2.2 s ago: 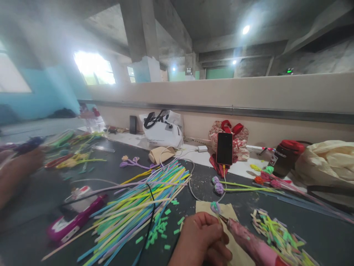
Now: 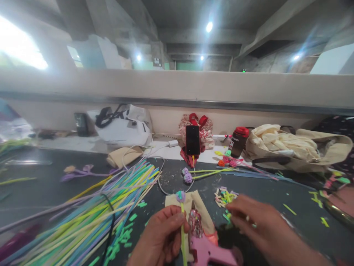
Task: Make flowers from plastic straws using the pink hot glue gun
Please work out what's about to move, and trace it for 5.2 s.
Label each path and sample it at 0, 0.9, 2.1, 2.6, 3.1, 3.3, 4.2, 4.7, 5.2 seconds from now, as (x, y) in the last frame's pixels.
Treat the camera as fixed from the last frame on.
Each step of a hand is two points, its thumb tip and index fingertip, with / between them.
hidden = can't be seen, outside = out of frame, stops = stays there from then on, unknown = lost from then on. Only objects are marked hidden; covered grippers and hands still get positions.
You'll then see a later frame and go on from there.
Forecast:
straw flower with yellow-green stem: (183, 213) (186, 217) (191, 217) (192, 219) (193, 221) (196, 223) (191, 217) stops
small lilac straw piece: hidden hidden hidden hidden (236, 207) (211, 231) (196, 220) (195, 221) (198, 218)
left hand: (188, 214)/(184, 223) (189, 222)/(186, 228) (199, 225)/(192, 227) unknown
right hand: (232, 220)/(225, 216) (236, 198)/(234, 204) (251, 203)/(252, 207) (244, 217)/(241, 223) (239, 210)/(241, 216) (220, 232)/(221, 240) (197, 225)/(201, 231) (198, 228)/(194, 237) (197, 226)/(200, 228)

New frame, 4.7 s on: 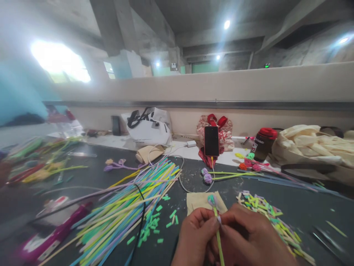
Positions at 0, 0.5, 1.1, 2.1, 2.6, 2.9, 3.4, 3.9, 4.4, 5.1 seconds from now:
straw flower with yellow-green stem: (216, 214) (216, 216) (215, 216) (216, 217) (216, 219) (218, 221) (216, 220) (220, 222) (229, 236) (228, 239)
small lilac straw piece: (220, 219) (223, 216) (223, 224) (222, 225) (222, 230) (225, 234) (223, 230) (230, 225) (238, 228) (233, 231)
left hand: (219, 216)/(215, 222) (219, 217)/(217, 224) (221, 219)/(213, 223) (221, 221)/(212, 222) (221, 226)/(212, 225) (224, 232)/(215, 228) (222, 232)/(212, 228) (223, 228)/(216, 233) (224, 246)/(222, 247) (222, 245)/(222, 251)
right hand: (223, 227)/(219, 235) (222, 224)/(226, 226) (220, 229)/(222, 232) (223, 229)/(226, 233) (226, 236)/(228, 238) (230, 240)/(230, 241) (229, 225)/(225, 228) (237, 227)/(238, 237) (245, 226)/(247, 235) (241, 232)/(242, 240)

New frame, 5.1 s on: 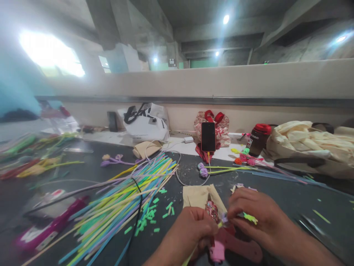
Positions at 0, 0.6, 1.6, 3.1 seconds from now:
straw flower with yellow-green stem: (220, 225) (221, 226) (220, 224) (213, 209)
left hand: (214, 232)/(214, 237) (214, 234)/(216, 238) (215, 230)/(214, 232) (218, 212)/(211, 219)
right hand: (232, 219)/(233, 226) (230, 218)/(233, 229) (235, 215)/(230, 224) (227, 230)/(214, 209)

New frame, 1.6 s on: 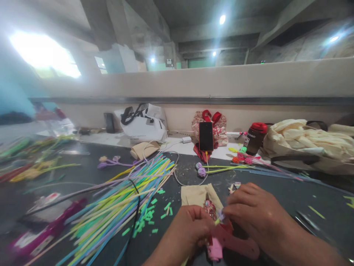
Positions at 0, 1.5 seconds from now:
straw flower with yellow-green stem: (217, 222) (210, 208)
left hand: (212, 229)/(211, 231) (214, 211)/(208, 218)
right hand: (232, 213)/(227, 223) (224, 229)/(212, 208)

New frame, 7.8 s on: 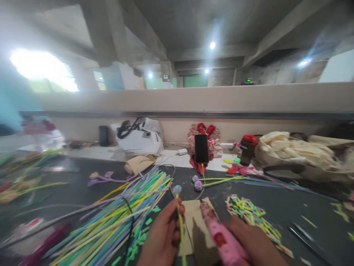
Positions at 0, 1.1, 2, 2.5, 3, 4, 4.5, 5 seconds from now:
pink hot glue gun: (227, 245) (217, 258) (217, 258) (217, 258) hidden hidden hidden hidden
straw flower with yellow-green stem: (179, 207) (194, 215) (199, 216) (202, 218) (198, 215) stops
small teal straw piece: hidden hidden (255, 210) (232, 218) (204, 219) (213, 210) (211, 209) (208, 215)
left hand: (181, 202)/(182, 209) (196, 215)/(196, 215) (204, 215)/(203, 226) (206, 222)/(206, 231) (200, 216)/(200, 225) (199, 217)/(201, 223) (201, 215)/(205, 224) (202, 217)/(203, 226)
right hand: (225, 261)/(219, 241) (270, 238)/(269, 242) (254, 209)/(247, 204) (233, 221)/(230, 218) (207, 221)/(206, 222) (208, 216)/(211, 211) (211, 208)/(212, 216) (205, 217)/(210, 222)

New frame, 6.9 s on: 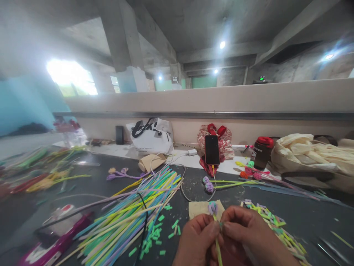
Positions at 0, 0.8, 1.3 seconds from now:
left hand: (219, 221)/(216, 234) (222, 227)/(221, 242) (222, 225)/(213, 234)

